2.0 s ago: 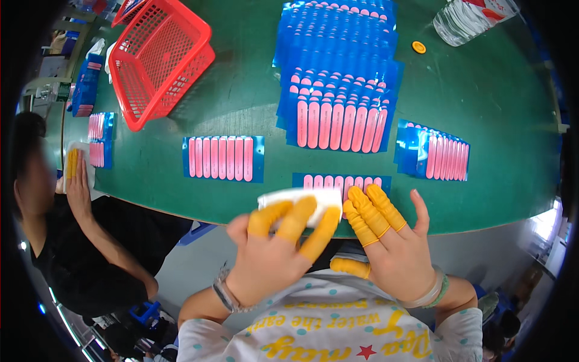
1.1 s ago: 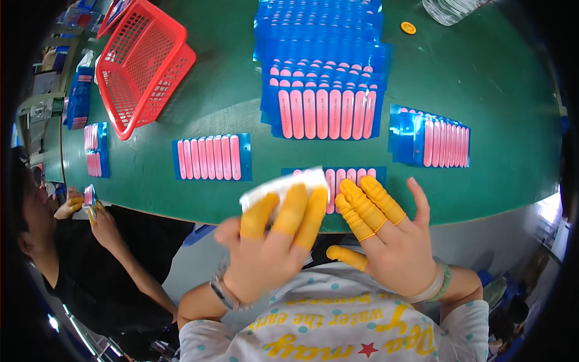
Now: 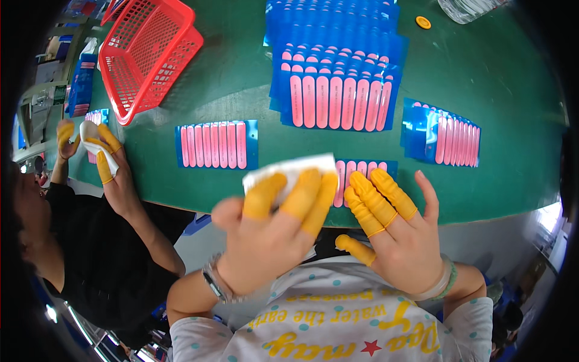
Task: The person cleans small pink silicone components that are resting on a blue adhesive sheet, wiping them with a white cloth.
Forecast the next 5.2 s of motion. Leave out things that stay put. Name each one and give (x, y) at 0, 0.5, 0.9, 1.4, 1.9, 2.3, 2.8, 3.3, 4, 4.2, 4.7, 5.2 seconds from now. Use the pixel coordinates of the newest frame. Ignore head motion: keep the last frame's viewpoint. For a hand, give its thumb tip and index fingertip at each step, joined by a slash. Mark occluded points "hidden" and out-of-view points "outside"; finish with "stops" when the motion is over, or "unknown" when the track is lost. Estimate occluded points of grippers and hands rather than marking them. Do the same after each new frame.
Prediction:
white wiping cloth: (290, 176) (302, 204) (305, 211) (308, 213) (309, 213) (321, 173) (313, 194) (328, 160) (331, 189) (330, 209) (334, 214) (347, 155)
blue sheet with pink silicone strips: (345, 182) (338, 179) (340, 180) (341, 179) (345, 177) (352, 176) (338, 177) (368, 188) (337, 174) (338, 181) (338, 184) (307, 178)
left hand: (305, 216)/(323, 184) (307, 240)/(329, 220) (307, 247)/(328, 229) (317, 244)/(335, 225) (316, 249)/(335, 230) (327, 219)/(348, 192) (321, 229)/(342, 209) (332, 207)/(357, 183) (336, 229)/(357, 206) (333, 245)/(354, 224) (346, 242)/(364, 220) (364, 198)/(382, 171)
right hand: (347, 241)/(355, 196) (353, 240)/(355, 191) (361, 232)/(363, 188) (362, 229)/(372, 186) (365, 228)/(374, 184) (363, 228)/(373, 184) (362, 229)/(371, 188) (365, 229)/(379, 187) (368, 230)/(382, 186) (376, 229)/(387, 185) (374, 230)/(389, 188) (377, 230)/(392, 195)

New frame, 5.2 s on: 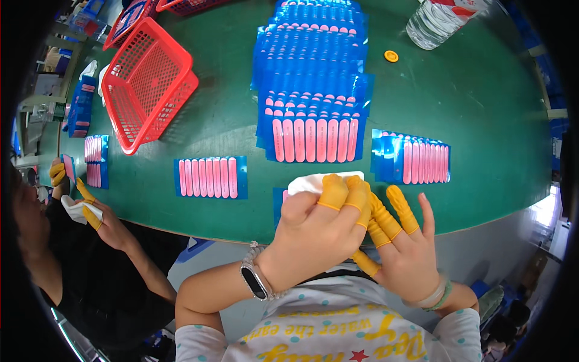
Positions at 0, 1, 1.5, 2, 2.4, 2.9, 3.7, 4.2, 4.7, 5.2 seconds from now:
white wiping cloth: (324, 184) (237, 203) (243, 197) (305, 222) (303, 209) (302, 211) (222, 203) (232, 188) stops
blue sheet with pink silicone strips: (289, 206) (316, 211) (320, 212) (316, 204) (317, 196) (314, 198) (319, 206) (326, 204) (325, 202) (322, 203)
left hand: (342, 220)/(356, 195) (221, 221)/(224, 200) (229, 214)/(227, 199) (313, 250)/(326, 232) (314, 245)/(331, 222) (312, 248)/(331, 226) (213, 223)/(217, 205) (218, 205)/(211, 191) stops
right hand: (357, 249)/(368, 216) (357, 241)/(362, 209) (362, 245)/(368, 214) (358, 240)/(363, 208) (359, 241)/(364, 211) (353, 247)/(352, 211) (354, 246)/(354, 211) (357, 244)/(360, 208) (360, 252)/(367, 222) (354, 253)/(357, 228)

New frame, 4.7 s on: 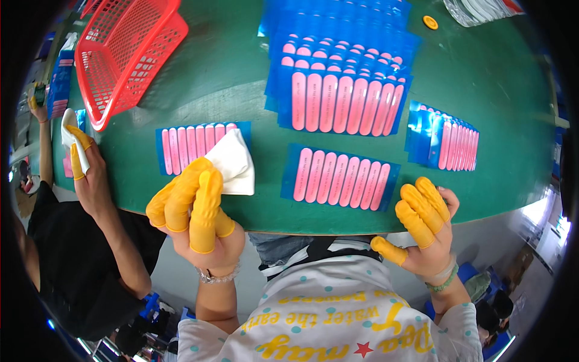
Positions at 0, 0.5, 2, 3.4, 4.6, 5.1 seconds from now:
white wiping cloth: (232, 165) (229, 163) (273, 169) (280, 211) (294, 185) (299, 159)
left hand: (216, 188)/(206, 168) (214, 187)/(207, 167) (290, 212)/(307, 181) (299, 245)/(312, 222) (314, 225)/(330, 198) (318, 208)/(334, 176)
right hand: (377, 238)/(390, 207) (370, 239)/(378, 213) (337, 236)/(342, 184) (354, 238)/(358, 191) (357, 235)/(362, 195) (358, 234)/(364, 196)

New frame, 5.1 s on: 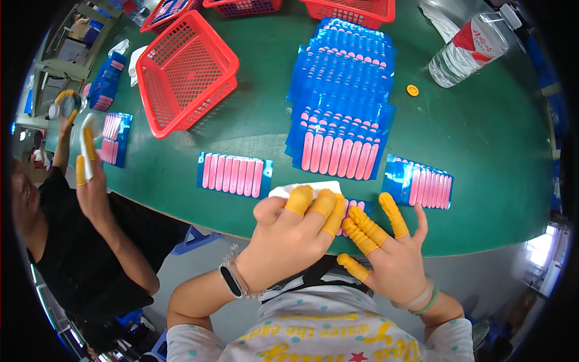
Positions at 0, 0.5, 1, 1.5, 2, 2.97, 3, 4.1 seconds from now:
white wiping cloth: (306, 192) (302, 227) (304, 231) (313, 222) (324, 185) (328, 245) (327, 246) (235, 187)
blue sheet with pink silicone strips: (344, 215) (332, 213) (327, 214) (324, 211) (359, 211) (323, 216) (322, 217) (347, 237)
left hand: (316, 231)/(329, 207) (312, 259)/(330, 239) (312, 265)/(330, 244) (323, 252)/(339, 229) (338, 225)/(350, 205) (324, 271)/(342, 256) (324, 274)/(342, 260) (232, 205)/(234, 192)
right hand: (346, 257)/(352, 226) (349, 257)/(357, 226) (352, 262)/(358, 224) (352, 265)/(359, 228) (358, 261)/(368, 226) (358, 261)/(365, 226) (358, 260)/(366, 226) (385, 268)/(375, 259)

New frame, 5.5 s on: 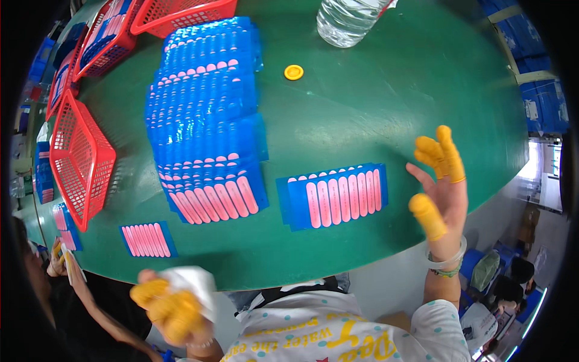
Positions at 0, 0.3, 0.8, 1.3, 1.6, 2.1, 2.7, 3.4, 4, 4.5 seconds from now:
white wiping cloth: (190, 288) (319, 287) (321, 289) (266, 288) (206, 276) (160, 260) (192, 276) (176, 266) (152, 239) (184, 264)
blue sheet with pink silicone strips: (342, 198) (335, 199) (325, 197) stops
clear plastic bottle with red label: (353, 14) (353, 14) (353, 14) (353, 14) outside (362, 56) (320, 126) (333, 146) (350, 163) (335, 137)
left hand: (200, 294)/(195, 290) (304, 296)/(321, 303) (298, 302)/(313, 303) (266, 309)/(267, 295) (223, 299)/(194, 270) (197, 293)/(118, 217) (228, 304)/(143, 230) (210, 293)/(127, 218) (179, 268)/(109, 195) (219, 291)/(130, 218)
right hand: (405, 205)/(438, 132) (413, 220)/(419, 135) (332, 320)/(324, 259) (274, 275)/(249, 226) outside (316, 127)/(346, 11) (334, 155)/(300, 76) (338, 164)/(279, 115) (360, 175)/(302, 145) (356, 153)/(283, 101)

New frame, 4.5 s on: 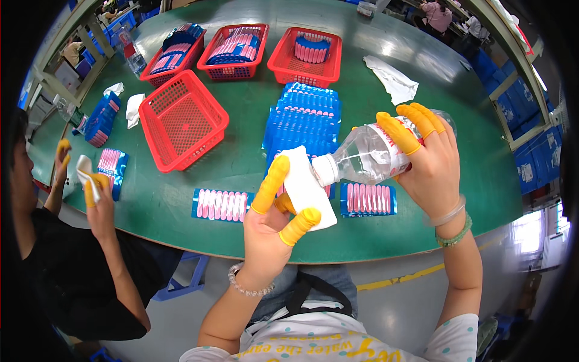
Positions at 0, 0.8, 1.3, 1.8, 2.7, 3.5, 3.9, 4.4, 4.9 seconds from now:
white wiping cloth: (308, 188) (283, 181) (241, 234) (246, 228) (279, 248) (292, 252) (300, 237) (305, 248) (305, 245)
blue sheet with pink silicone strips: (308, 183) (308, 183) (308, 183) (308, 183) hidden (304, 234) (312, 228) stops
clear plastic bottle with red label: (385, 149) (373, 141) (410, 97) (388, 126) stops
left hand: (319, 215)/(283, 153) (290, 204)/(250, 148) (242, 248)/(237, 236) (246, 245)/(245, 237) (279, 270)/(295, 255) (292, 279)/(308, 266) (302, 268)/(318, 254) (308, 273)/(323, 261) (310, 267)/(325, 259)
right hand: (393, 156)/(381, 122) (367, 170)/(376, 117) (399, 99)/(409, 87) (371, 186)/(384, 146) unknown

